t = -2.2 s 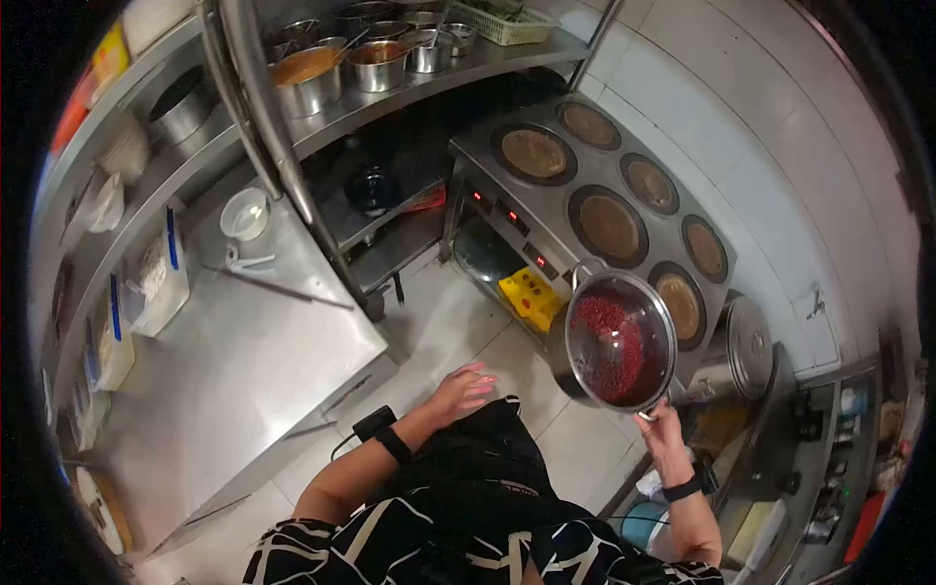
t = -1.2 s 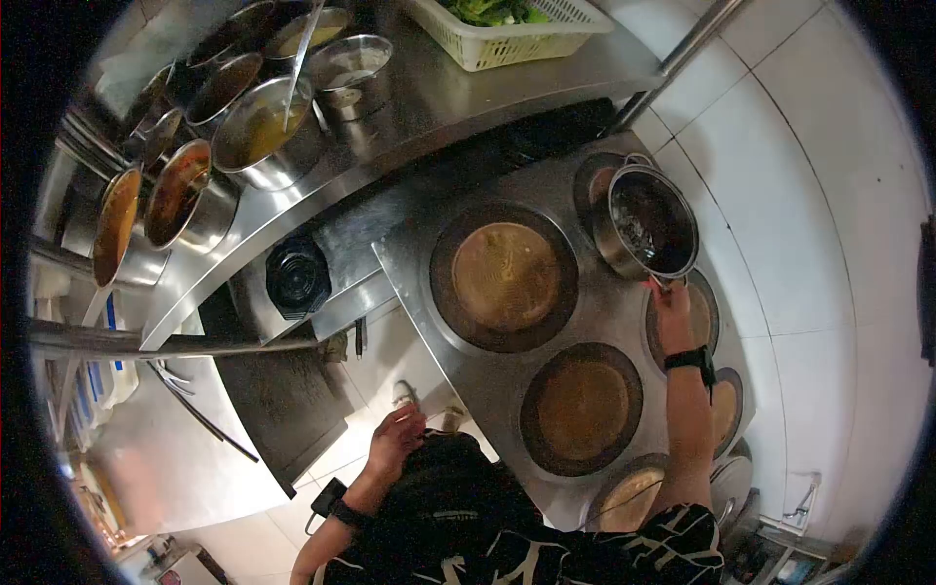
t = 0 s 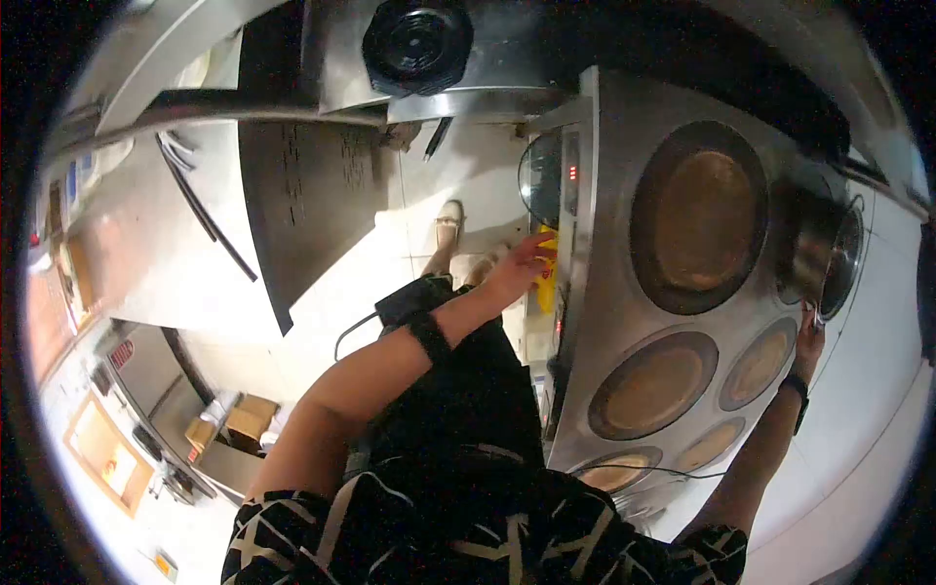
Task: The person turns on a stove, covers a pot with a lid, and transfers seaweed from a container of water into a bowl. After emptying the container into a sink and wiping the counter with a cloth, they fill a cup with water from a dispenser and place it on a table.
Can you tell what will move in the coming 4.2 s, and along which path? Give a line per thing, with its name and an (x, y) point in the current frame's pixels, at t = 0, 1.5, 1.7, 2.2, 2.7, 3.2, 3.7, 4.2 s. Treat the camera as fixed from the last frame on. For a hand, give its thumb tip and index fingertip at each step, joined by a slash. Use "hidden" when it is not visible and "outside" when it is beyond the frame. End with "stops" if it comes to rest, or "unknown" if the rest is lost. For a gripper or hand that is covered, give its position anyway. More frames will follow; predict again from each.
left hand: (549, 265)/(551, 238) (564, 192)/(568, 147) (568, 190)/(571, 155) (555, 214)/(566, 170) (553, 212)/(567, 169) (549, 212)/(566, 167) stops
right hand: (819, 323)/(814, 304) (573, 375)/(580, 353) (577, 366)/(610, 336) stops

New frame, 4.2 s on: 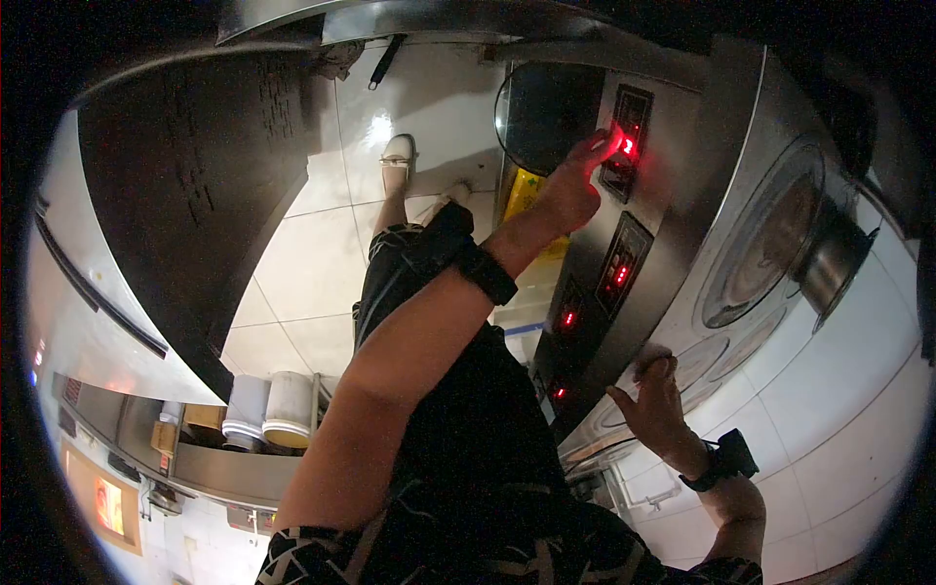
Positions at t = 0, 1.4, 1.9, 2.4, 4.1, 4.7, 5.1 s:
glass pot lid: hidden hidden hidden hidden (465, 574) (453, 557) (446, 547)
left hand: (583, 193)/(621, 137) (440, 426)/(454, 405) (307, 483)/(312, 460) (293, 527)/(306, 519) (461, 518)/(463, 511) unknown
right hand: (613, 389)/(650, 360) (608, 407)/(642, 368) (340, 511)/(319, 487) (350, 513)/(349, 489) (463, 506)/(467, 505) unknown

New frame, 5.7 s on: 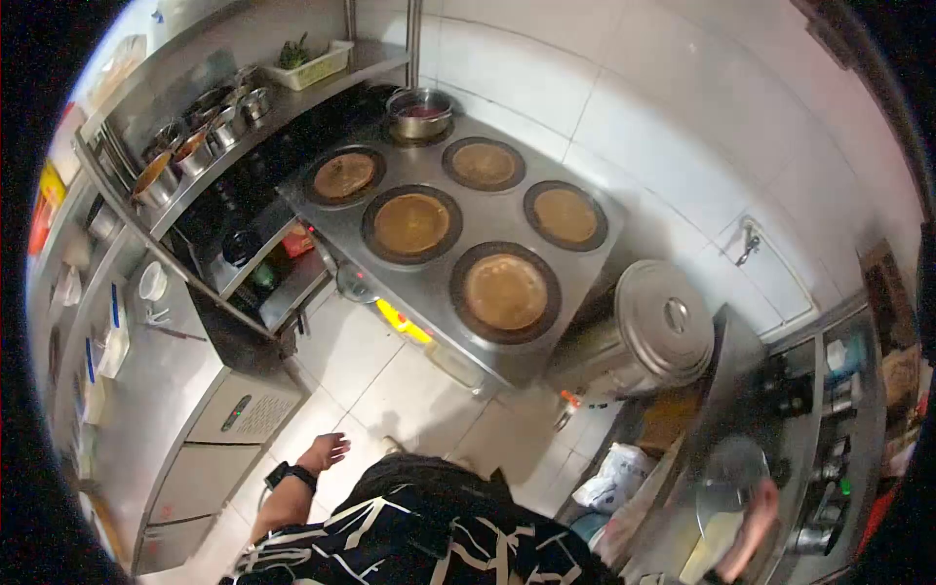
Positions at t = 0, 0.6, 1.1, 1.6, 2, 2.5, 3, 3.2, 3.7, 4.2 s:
glass pot lid: (734, 490) (205, 258) (170, 236) (167, 244) (187, 255) (392, 109) (425, 100) (424, 95) (425, 97) (426, 105)
left hand: (339, 433)/(346, 432) (207, 297)/(205, 277) (194, 253)/(181, 238) (174, 278)/(163, 266) (167, 328)/(162, 317) (283, 309)/(284, 303) (291, 242)/(293, 239) (292, 230)/(294, 228) (292, 227)/(292, 224) (298, 280)/(305, 281)
right hand: (766, 491)/(766, 487) (241, 227)/(244, 217) (182, 202)/(186, 212) (173, 209)/(176, 222) (201, 214)/(202, 220) (399, 94)/(406, 99) (433, 91)/(435, 92) (430, 87)/(433, 88) (429, 88)/(431, 88) (421, 149)/(423, 148)

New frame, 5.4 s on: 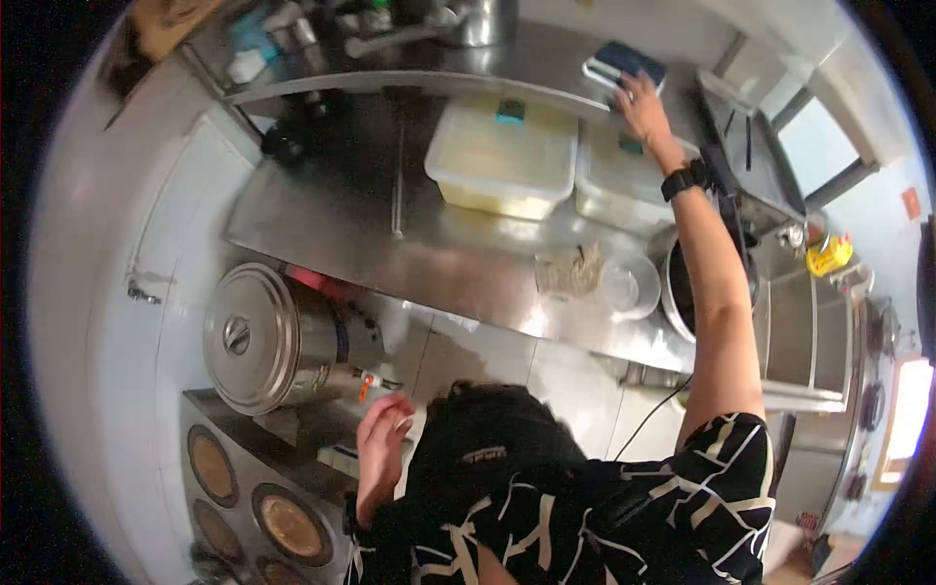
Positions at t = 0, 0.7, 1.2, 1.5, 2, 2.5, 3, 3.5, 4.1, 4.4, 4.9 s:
clear plastic bowl: (626, 287) (626, 287) (581, 248) (580, 269) (681, 374) outside outside hidden hidden hidden hidden
brownish wiping cloth: (567, 271) (509, 261) (682, 340) (623, 295) hidden hidden hidden hidden hidden hidden hidden
left hand: (392, 411)/(399, 401) (590, 279)/(579, 269) (561, 257)/(568, 255) (560, 280)/(564, 275) (678, 367)/(672, 369) outside outside outside outside outside outside
right hand: (615, 100)/(619, 82) (489, 308)/(488, 294) (657, 347)/(663, 338) (589, 308)/(592, 292) (648, 490)/(639, 480) outside outside unknown

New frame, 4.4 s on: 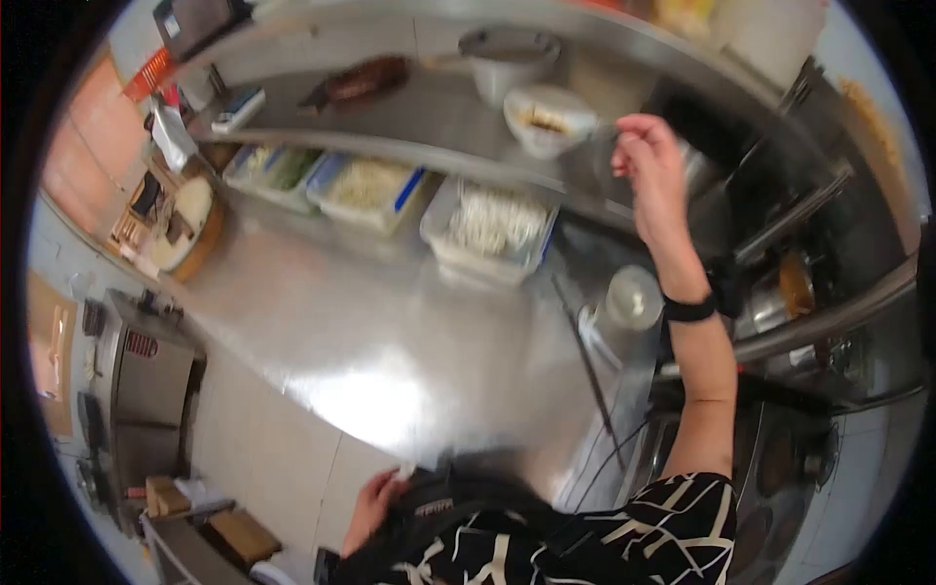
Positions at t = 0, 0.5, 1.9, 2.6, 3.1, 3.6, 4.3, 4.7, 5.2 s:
plastic container of green seaweed: (292, 175) (292, 175) (292, 175) (292, 175) (305, 173) (288, 172) (279, 172) (256, 169) (257, 180)
left hand: (392, 481)/(396, 470) (352, 458)/(356, 455) (314, 523)/(319, 519) (277, 505)/(283, 502) (222, 472)/(228, 472) (197, 415)/(202, 413) (192, 386)/(197, 387) (195, 390)/(200, 389) (189, 384)/(193, 381)
right hand: (633, 134)/(628, 123) (673, 489)/(678, 488) (533, 256)/(514, 252) (327, 254)/(325, 256) (324, 190)/(335, 189) (304, 190)/(317, 187) (296, 195)/(305, 194) (261, 199)/(262, 188) (248, 219)/(250, 211)

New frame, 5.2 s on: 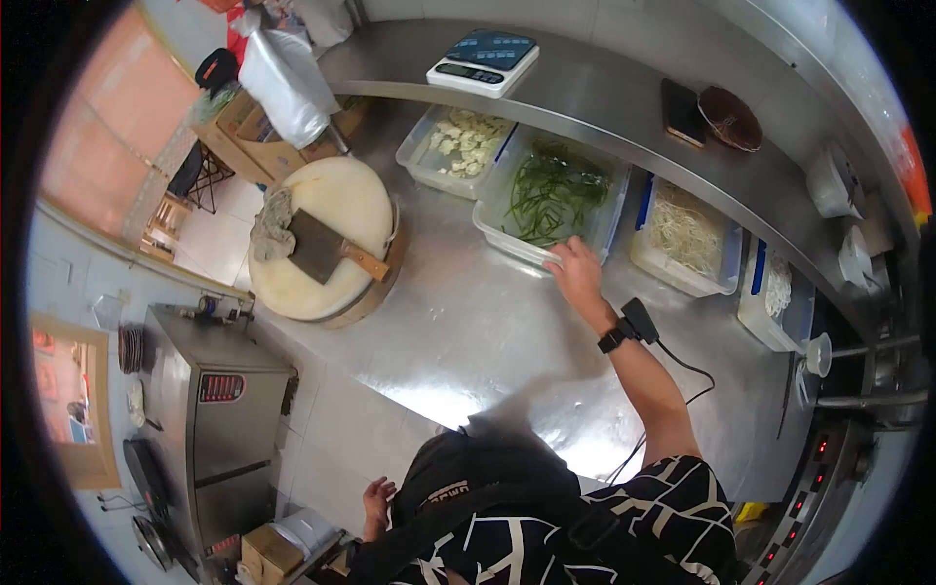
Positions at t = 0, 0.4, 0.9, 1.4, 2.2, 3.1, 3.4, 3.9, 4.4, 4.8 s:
clear plastic bowl: hidden hidden hidden hidden hidden (765, 363) (616, 397) (522, 357) (533, 360) (562, 370)
plastic container of green seaweed: (551, 199) (546, 254) (545, 353) (594, 389) (626, 382) (614, 377) stops
left hand: (384, 484)/(384, 475) (384, 446)/(387, 434) (459, 456)/(474, 437) (558, 460)/(563, 451) (619, 441)/(615, 428) (644, 427)/(642, 407) (592, 410)/(584, 388) (491, 377)/(487, 358) (505, 379)/(497, 360) (539, 390)/(518, 364)
right hand: (548, 266)/(554, 254) (554, 348)/(560, 337) (606, 412)/(609, 424) (672, 389)/(682, 391) (876, 235)/(878, 232) (764, 409)/(763, 399) (637, 438)/(636, 419) (564, 379)/(596, 347) (596, 406)/(593, 389) (656, 390)/(656, 370)

